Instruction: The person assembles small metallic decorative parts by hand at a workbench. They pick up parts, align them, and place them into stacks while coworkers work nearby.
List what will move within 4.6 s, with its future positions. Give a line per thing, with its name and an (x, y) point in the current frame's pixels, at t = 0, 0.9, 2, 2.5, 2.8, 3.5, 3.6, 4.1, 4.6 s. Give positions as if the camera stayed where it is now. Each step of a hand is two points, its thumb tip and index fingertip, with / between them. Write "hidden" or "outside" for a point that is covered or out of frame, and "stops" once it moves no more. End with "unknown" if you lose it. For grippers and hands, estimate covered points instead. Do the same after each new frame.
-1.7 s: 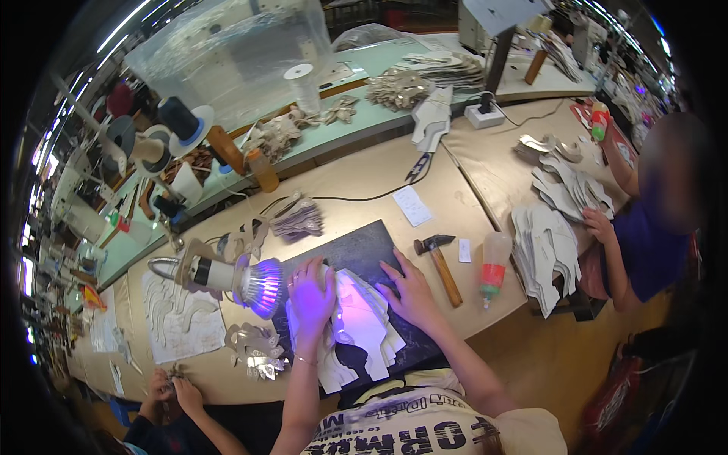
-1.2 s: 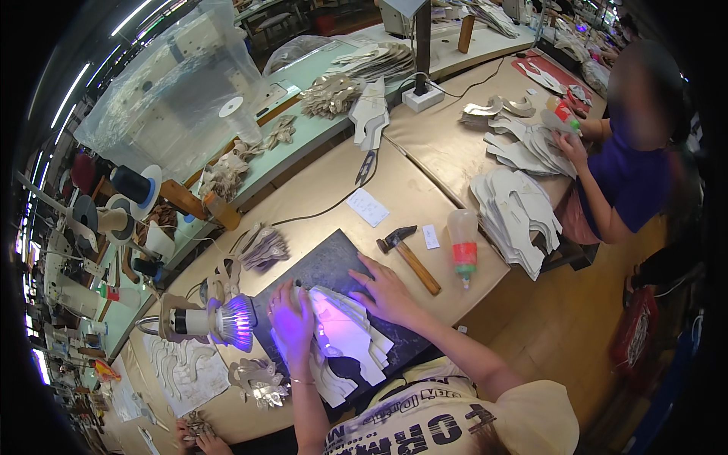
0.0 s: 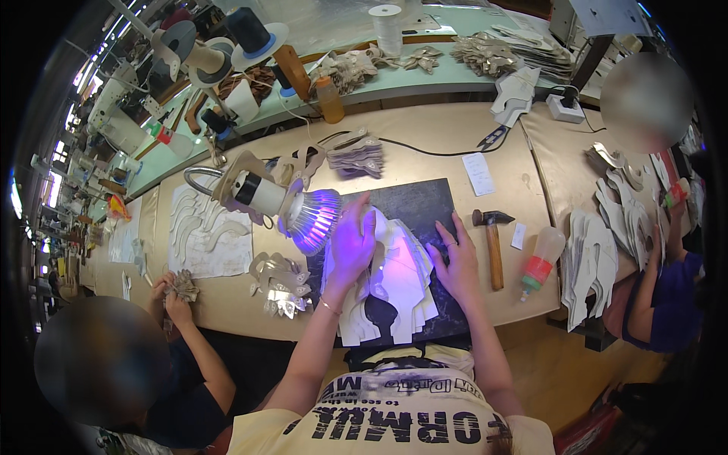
bundle of curved gold strips: (356, 156) (356, 156) (356, 156) (356, 156) (356, 156) (356, 156) (356, 156) (386, 132) (467, 155)
left hand: (370, 212)/(367, 194) (380, 217)/(373, 202) (376, 216)/(366, 203) (377, 216)/(368, 202) (377, 213)/(368, 199) (373, 207)/(364, 196) (344, 181)/(337, 174) (383, 132)/(358, 109) (457, 122)/(457, 108)
right hand: (430, 248)/(438, 226) (430, 249)/(438, 225) (443, 261)/(444, 246) unknown

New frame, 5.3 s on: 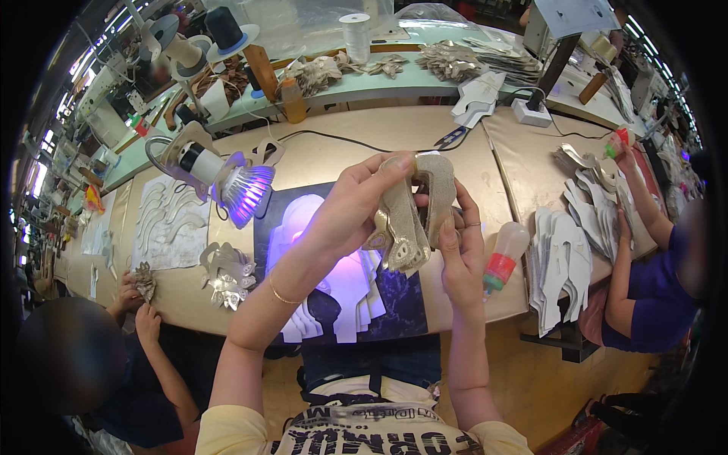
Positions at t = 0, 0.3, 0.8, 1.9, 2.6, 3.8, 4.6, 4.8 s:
bundle of curved gold strips: (414, 207) (412, 224) (406, 230) (568, 154) (567, 161) (573, 165) (571, 168) (569, 170)
left hand: (404, 158)/(417, 159) (396, 167)/(419, 173) (391, 171)/(420, 176) (378, 198)/(384, 195) (333, 273)/(334, 262) (235, 264)/(214, 257) (241, 271)/(221, 255) (232, 269)/(208, 255)
right hand: (444, 220)/(450, 180) (456, 225)/(451, 193) (452, 229)/(448, 195) (591, 170)/(592, 155) (580, 179)/(580, 170) (588, 176)/(584, 167) (585, 179)/(581, 168) (581, 182)/(579, 173)

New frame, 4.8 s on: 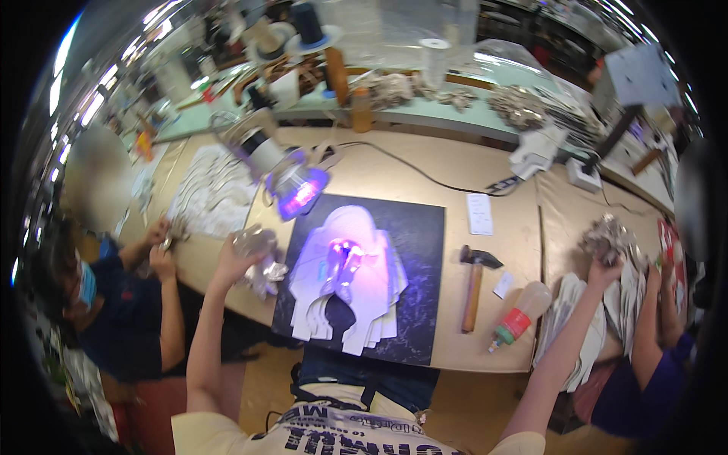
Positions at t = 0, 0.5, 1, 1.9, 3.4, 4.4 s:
bundle of curved gold strips: (606, 241) (597, 231) (586, 231) (601, 212) stops
bundle of shiny gold scalloped pieces: (260, 259) (402, 281) (580, 251) (573, 190) stops
left hand: (263, 253)/(243, 233) (402, 269)/(391, 226) (594, 247)/(579, 221) (588, 187)/(567, 164) stops
right hand: (615, 256)/(615, 246) (608, 246)/(610, 235) (598, 233)/(594, 223) (586, 217)/(599, 215) stops

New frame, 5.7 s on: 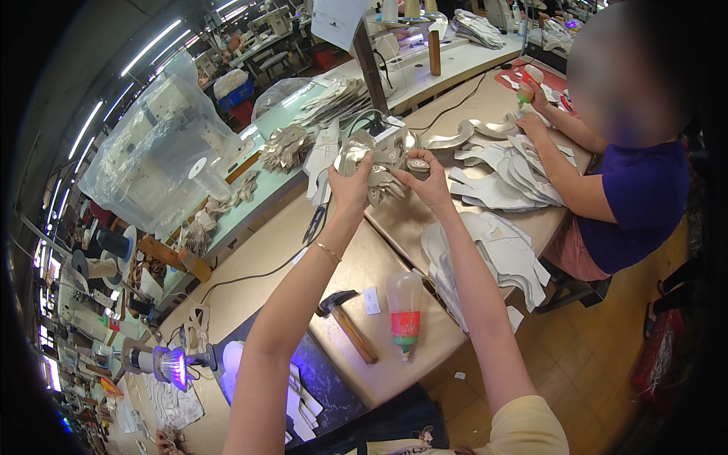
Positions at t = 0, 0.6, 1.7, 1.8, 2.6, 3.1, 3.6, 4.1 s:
bundle of curved gold strips: (405, 151) (421, 159) (417, 168) (416, 168) (420, 164) (416, 166) (360, 194) (277, 238)
bundle of shiny gold scalloped pieces: (364, 166) (355, 165) (352, 173) (352, 173) (347, 206) (260, 269) (244, 298) (239, 300)
left hand: (371, 153)/(349, 153) (357, 148)/(336, 153) (354, 161)/(335, 161) (354, 162)/(334, 162) (345, 195)/(328, 194) (260, 257)/(252, 251) (240, 287)/(244, 285) (238, 290)/(236, 286)
right hand: (396, 171)/(406, 158) (442, 156)/(434, 153) (439, 159)/(442, 169) (439, 159)/(441, 169) (445, 155)/(441, 157) (442, 159)/(441, 162) (386, 189)/(388, 188) (306, 230)/(308, 223)

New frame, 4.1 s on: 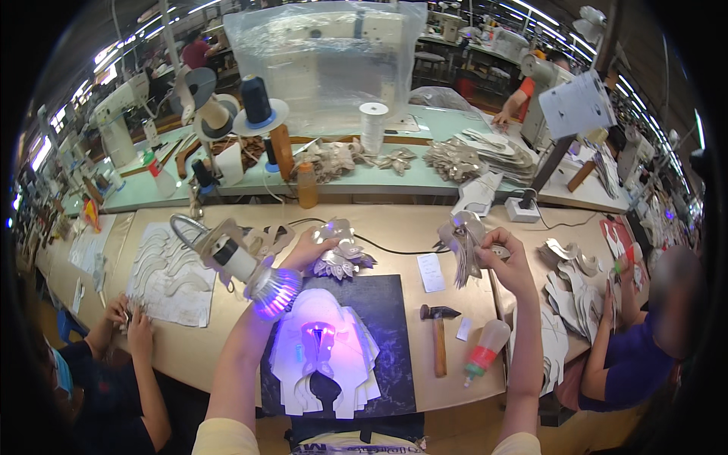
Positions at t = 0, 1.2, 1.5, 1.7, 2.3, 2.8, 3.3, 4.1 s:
bundle of curved gold strips: (463, 242) (389, 251) stops
left hand: (339, 240)/(331, 232) (320, 235)/(313, 239) (327, 238)/(317, 237) (331, 246)/(315, 234) (335, 248)/(320, 239) (334, 243)/(320, 236) (335, 246)/(321, 241) (324, 252)/(310, 239)
right hand: (480, 251)/(484, 248) (416, 227)/(420, 222) (378, 207)/(384, 203) (346, 211)/(352, 205) (298, 221)/(302, 217) (299, 214)/(298, 204) (298, 219)/(304, 213) (335, 157)/(339, 159)

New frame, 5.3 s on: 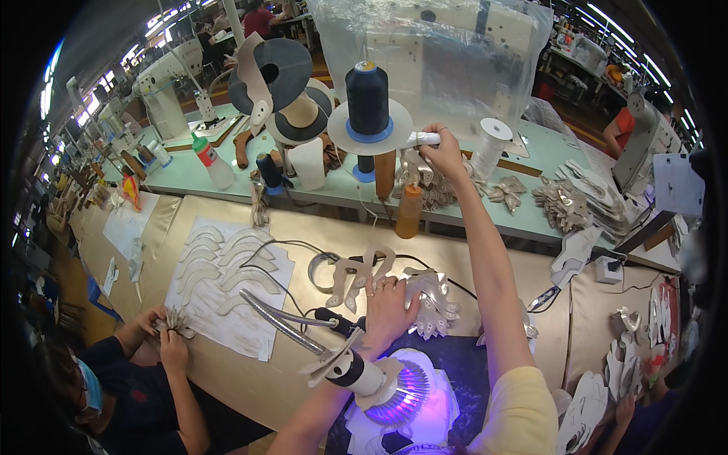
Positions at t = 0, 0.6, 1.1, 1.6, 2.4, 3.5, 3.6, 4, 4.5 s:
bundle of beige-gold cut pieces: (432, 191) (432, 191) (432, 191) (441, 187) (437, 165) (440, 165) (441, 166) (444, 166) (458, 165)
right hand: (420, 147)/(424, 135) (406, 132)/(424, 123) (423, 165)/(433, 156) (433, 177)/(434, 157) (443, 156)/(452, 137) (444, 152)/(449, 144) (442, 157)/(450, 146) (437, 191)/(452, 165) (467, 160)/(471, 152)

